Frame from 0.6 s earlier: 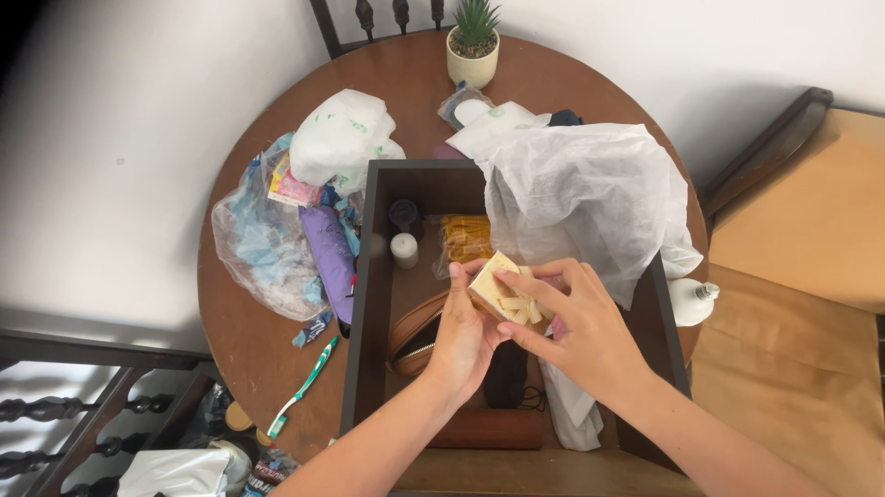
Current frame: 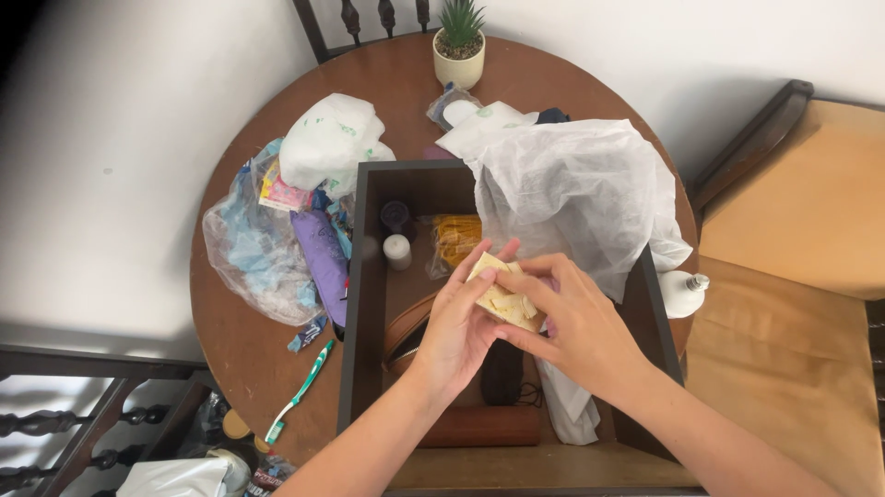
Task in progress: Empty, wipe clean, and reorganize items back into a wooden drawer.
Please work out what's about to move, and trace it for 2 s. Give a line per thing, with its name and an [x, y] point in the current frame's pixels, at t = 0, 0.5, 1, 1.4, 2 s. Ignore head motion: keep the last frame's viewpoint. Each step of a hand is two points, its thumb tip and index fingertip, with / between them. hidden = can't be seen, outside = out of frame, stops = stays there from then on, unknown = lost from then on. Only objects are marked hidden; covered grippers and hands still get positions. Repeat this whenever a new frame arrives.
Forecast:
small cream gift box with bow: [506, 293] [517, 285] [475, 321] hidden hidden
brown leather zip pouch: [416, 335] [450, 340] [452, 338] [452, 341] [462, 330]
left hand: [478, 266]/[492, 238] [447, 268]/[469, 261] [434, 394]/[432, 366] [437, 419]/[436, 387] [431, 395]/[433, 364]
right hand: [502, 331]/[505, 269] [539, 283]/[520, 268] [497, 318]/[488, 292] [458, 336]/[458, 329] [434, 340]/[439, 335]

